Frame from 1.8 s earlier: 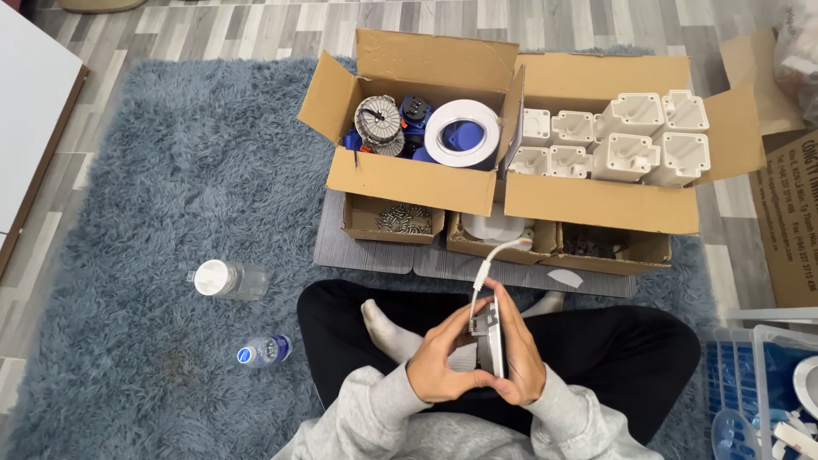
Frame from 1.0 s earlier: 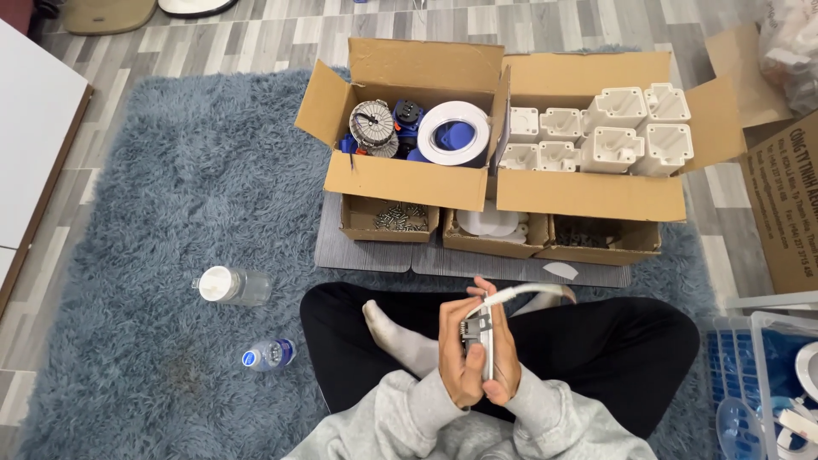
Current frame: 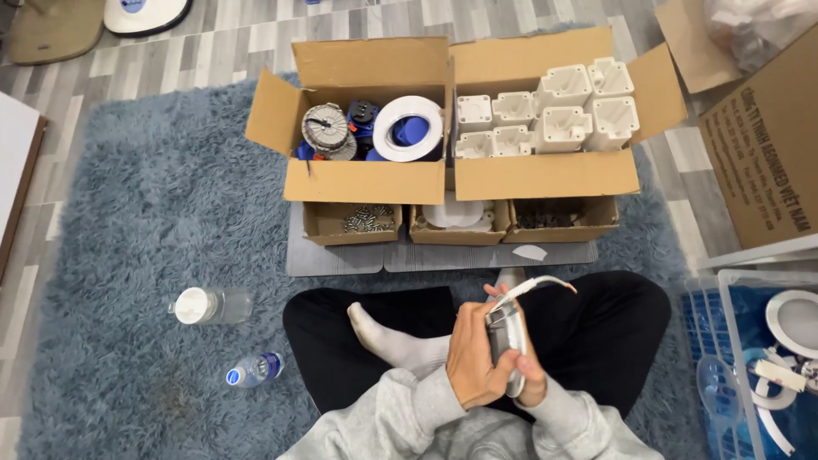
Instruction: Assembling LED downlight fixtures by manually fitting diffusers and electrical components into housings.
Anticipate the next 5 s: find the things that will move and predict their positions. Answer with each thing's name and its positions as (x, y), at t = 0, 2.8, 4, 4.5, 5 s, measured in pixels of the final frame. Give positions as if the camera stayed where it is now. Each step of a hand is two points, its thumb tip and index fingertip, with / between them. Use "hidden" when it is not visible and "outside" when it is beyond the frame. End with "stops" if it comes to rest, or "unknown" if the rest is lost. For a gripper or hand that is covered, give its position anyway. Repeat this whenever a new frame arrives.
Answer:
downlight with white cable: (507, 342) (732, 320) stops
white trim ring: (408, 129) (408, 129) (399, 140) (396, 179) (401, 189)
left hand: (512, 350)/(499, 307) (137, 345)/(148, 371) (370, 140)/(373, 144) (363, 174)/(368, 163) (372, 194)/(372, 178)
right hand: (519, 357)/(501, 288) (770, 293)/(778, 320) (459, 257)/(458, 230) (404, 239)/(428, 236) (421, 247)/(449, 235)

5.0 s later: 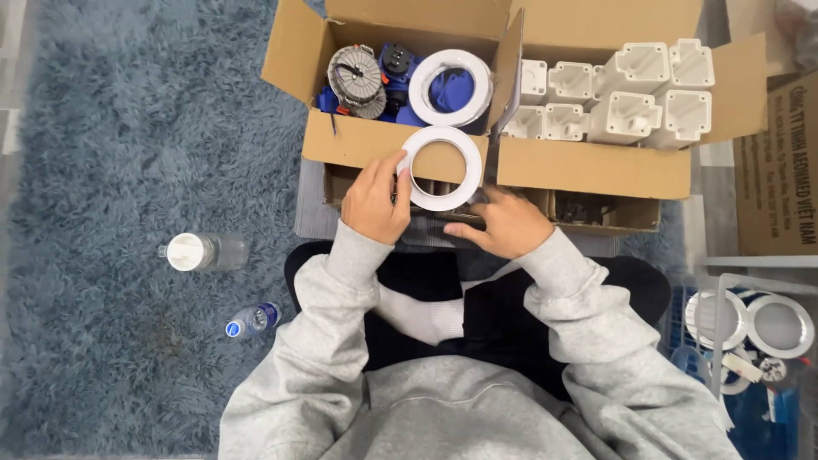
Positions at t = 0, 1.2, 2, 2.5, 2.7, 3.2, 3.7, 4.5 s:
white trim ring: (440, 167) (441, 172) (442, 172) (441, 173) (440, 174) (436, 171) (443, 201) (443, 201)
frosted diffuser disc: hidden (492, 234) (442, 169) (440, 171) (440, 172) (434, 170) (441, 196) (441, 196)
left hand: (407, 170)/(407, 150) (503, 255)/(507, 227) (454, 194)/(442, 165) (456, 194)/(438, 168) (461, 189)/(440, 167) (451, 177)/(447, 161) (445, 207)/(438, 198) (419, 234)/(406, 232)
right hand: (447, 228)/(472, 215) (503, 238)/(507, 232) (498, 280)/(496, 263) (491, 277)/(484, 267) (486, 282)/(478, 274) (476, 288)/(470, 283) (465, 285)/(461, 283) (478, 342)/(479, 333)

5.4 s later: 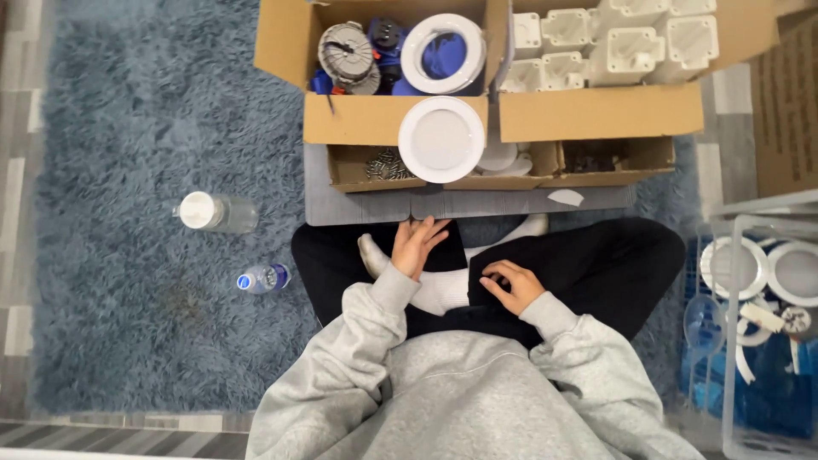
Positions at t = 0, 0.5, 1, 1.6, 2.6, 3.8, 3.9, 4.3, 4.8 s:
white trim ring: (441, 139) (441, 139) (441, 139) (441, 139) (441, 139) (444, 137) (445, 138) (447, 138) (481, 167)
finned LED module with orange clips: (345, 52) (345, 52) (353, 36) (468, 190) (449, 129) (445, 134) (445, 136) (445, 137) (459, 171)
left hand: (432, 218)/(424, 217) (367, 93)/(349, 60) (376, 68)/outside (495, 229)/(460, 129) (437, 131)/(436, 100) (438, 136)/(430, 111) (440, 146)/(444, 116) (455, 163)/(454, 124) (479, 210)/(469, 157)
right hand: (484, 280)/(484, 276) (476, 283)/(474, 277) (476, 280)/(472, 274) (472, 222)/(500, 195) (470, 119)/(468, 101) (461, 127)/(459, 112) (460, 126)/(458, 111) (461, 125)/(458, 109) (501, 224)/(516, 120)

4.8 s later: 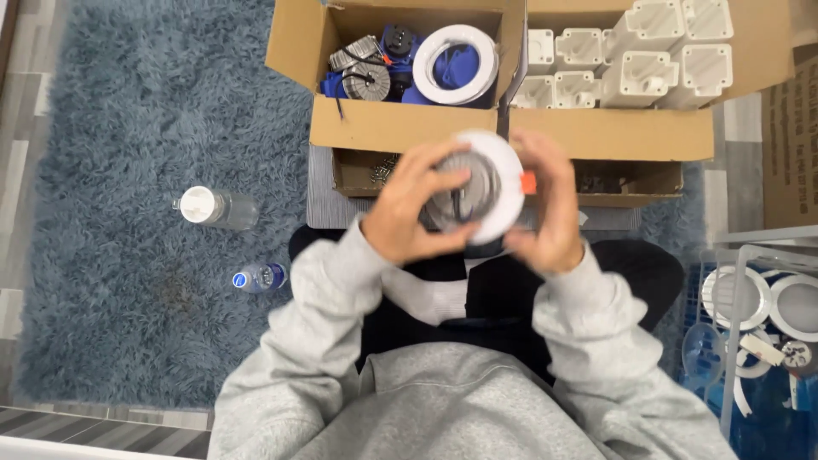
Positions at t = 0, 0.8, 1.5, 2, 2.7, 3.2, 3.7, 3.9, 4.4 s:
white trim ring: (483, 187) (498, 275) (503, 285) (509, 286) (638, 304) (796, 309) (744, 302) stops
frosted diffuser disc: hidden hidden hidden hidden (640, 306) (796, 309) (744, 302) stops
finned LED module with orange clips: (460, 189) (480, 280) (485, 289) (492, 288) (606, 294) hidden hidden hidden hidden
left hand: (478, 229)/(471, 175) (496, 307)/(488, 245) (502, 319)/(490, 252) (509, 321)/(499, 251) (539, 331)/(553, 287) (474, 310)/(482, 295) (460, 306)/(468, 290) (460, 306)/(467, 289) (487, 173)/(492, 140)
right hand: (499, 245)/(520, 143) (489, 310)/(500, 220) (502, 327)/(506, 240) (507, 330)/(510, 235) (651, 312)/(655, 305) (783, 330)/(790, 341) (758, 321)/(787, 331) (756, 311)/(797, 317) (598, 250)/(621, 249)

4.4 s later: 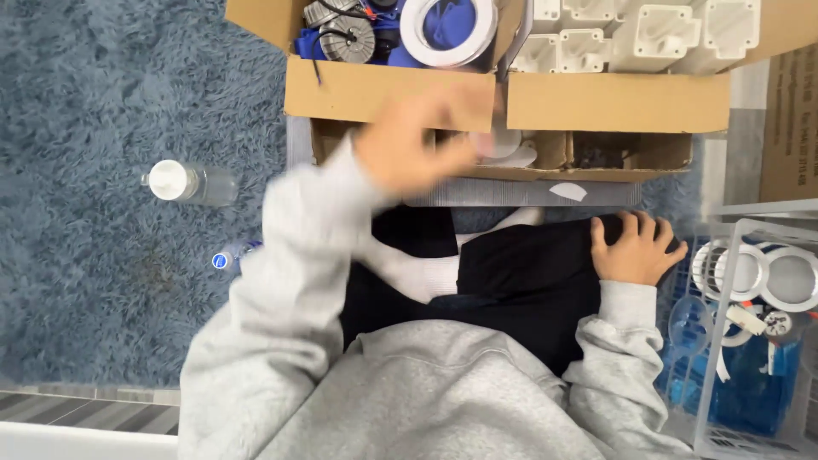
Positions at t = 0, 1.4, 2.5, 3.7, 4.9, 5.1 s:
white trim ring: (447, 23) (445, 104) (459, 117) (458, 118) (465, 127) (465, 128)
frosted diffuser disc: (501, 144) hidden (573, 143) (493, 152) (468, 126) (468, 127)
left hand: (488, 139)/(494, 100) (461, 157)/(415, 80) (479, 169)/(426, 115) (494, 182)/(501, 133) (473, 159)/(469, 113) (476, 157)/(474, 109)
right hand: (597, 220)/(620, 219) (458, 147)/(480, 163) (591, 146)/(606, 141) (534, 176)/(541, 161) (478, 173)/(500, 149) (474, 175)/(499, 148)

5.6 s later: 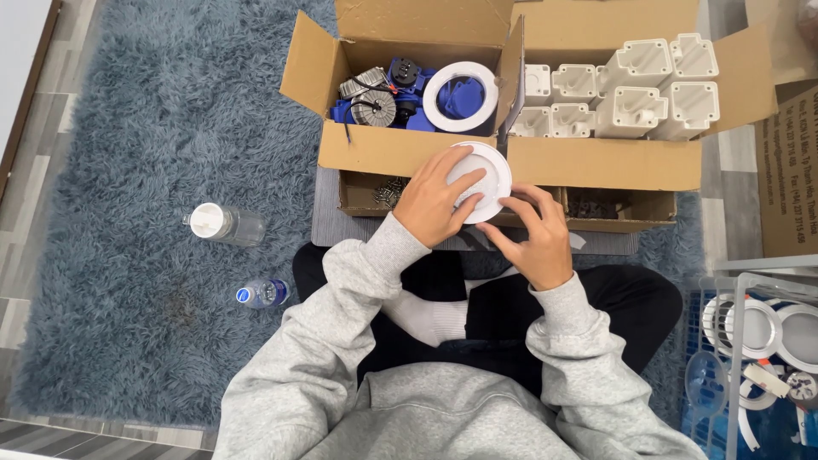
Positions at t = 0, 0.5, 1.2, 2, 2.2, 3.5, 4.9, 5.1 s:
finned LED module with orange clips: (363, 82) (363, 82) (363, 82) (363, 82) (372, 83) (480, 179) (481, 173) (478, 172)
left hand: (479, 196)/(484, 173) (481, 195)/(476, 173) (477, 191)/(469, 177) (420, 116)/(410, 95) (388, 82)/(367, 57) (495, 190)/(474, 149) (467, 177)/(468, 147) (469, 174)/(470, 143)
right hand: (481, 222)/(502, 201) (483, 220)/(500, 202) (482, 221)/(502, 202) (487, 224)/(505, 205) (490, 228)/(508, 209) (487, 229)/(532, 182) (526, 176)/(514, 173) (509, 171)/(514, 145)

